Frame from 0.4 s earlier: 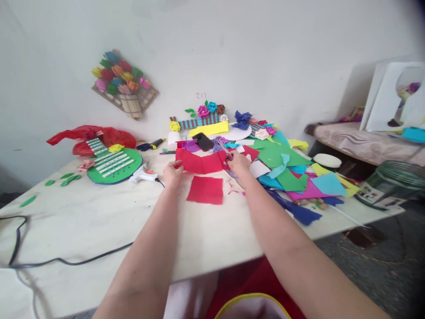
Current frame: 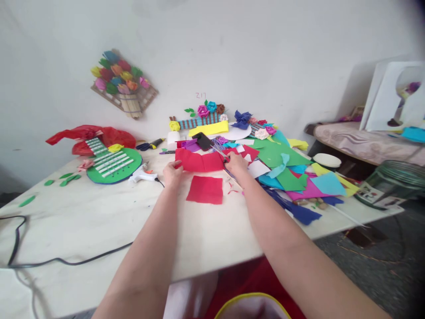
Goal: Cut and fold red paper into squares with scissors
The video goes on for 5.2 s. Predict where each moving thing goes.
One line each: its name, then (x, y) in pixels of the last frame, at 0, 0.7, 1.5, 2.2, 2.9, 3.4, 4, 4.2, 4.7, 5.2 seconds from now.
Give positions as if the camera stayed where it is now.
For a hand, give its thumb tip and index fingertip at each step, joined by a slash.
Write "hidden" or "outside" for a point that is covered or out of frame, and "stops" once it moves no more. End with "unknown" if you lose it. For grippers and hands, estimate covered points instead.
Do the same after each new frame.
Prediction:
long red paper strip: (211, 162) (215, 157) (214, 163) (215, 163) (212, 161) (209, 162) (196, 162) (194, 165) (191, 172) (204, 177)
red paper square: (205, 190) (205, 190) (205, 190) (205, 190) (205, 192) (212, 192) (209, 182) (205, 179) (212, 168) (200, 164)
black-handled scissors: (224, 156) (257, 141) (231, 159) (234, 158) stops
left hand: (181, 168)/(180, 162) (181, 169)/(180, 163) (184, 169)/(182, 163) (185, 170)/(185, 164) (186, 173)/(189, 164) (190, 171)/(188, 160) (188, 170)/(191, 161) unknown
right hand: (227, 163)/(229, 157) (254, 149)/(257, 146) (234, 163)/(236, 159) (237, 161)/(239, 157) (203, 181)/(208, 178) (207, 180)/(208, 178) (205, 169)/(208, 168) (206, 165)/(209, 165) (216, 159)/(218, 159) (209, 154)/(211, 158)

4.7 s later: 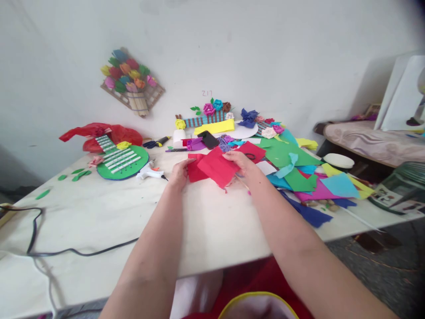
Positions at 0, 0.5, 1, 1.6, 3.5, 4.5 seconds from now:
long red paper strip: (197, 170) (210, 175) (223, 157) stops
red paper square: (218, 167) (206, 162) (202, 166) stops
left hand: (191, 161)/(195, 160) (190, 156)/(195, 160) (194, 163)/(192, 162) (192, 161)/(181, 155) (194, 166)/(190, 156) (193, 168)/(192, 161)
right hand: (222, 157)/(224, 157) (215, 153)/(217, 156) (213, 158)/(214, 160) (210, 166)/(209, 163) (208, 169)/(207, 159) (207, 170)/(207, 162)

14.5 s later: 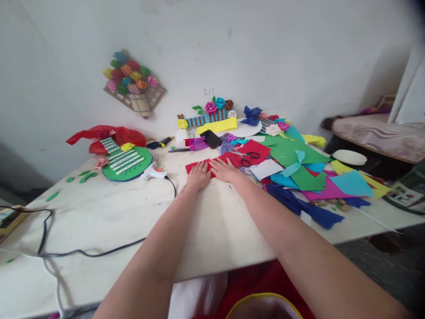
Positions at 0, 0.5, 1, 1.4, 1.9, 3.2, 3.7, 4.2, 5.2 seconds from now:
red paper square: (194, 166) (194, 166) (194, 166) (194, 166) (194, 166) (201, 173) (201, 174) (202, 173) (202, 170)
left hand: (211, 170)/(206, 164) (211, 170)/(206, 163) (200, 162)/(196, 155) (207, 172)/(207, 165) (207, 171)/(207, 166) (200, 165)/(205, 167) (201, 167)/(206, 170) (206, 181)/(207, 170) (199, 181)/(202, 169)

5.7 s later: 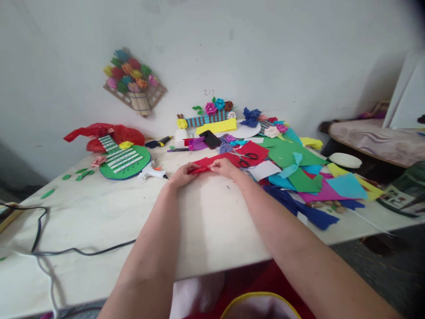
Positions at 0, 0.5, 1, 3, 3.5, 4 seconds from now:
left hand: (199, 176)/(200, 169) (195, 172)/(199, 171) (195, 169)/(198, 170) (202, 166)/(200, 164) stops
right hand: (211, 169)/(210, 171) (214, 172)/(206, 168) (215, 174)/(204, 168) (216, 177)/(212, 178) unknown

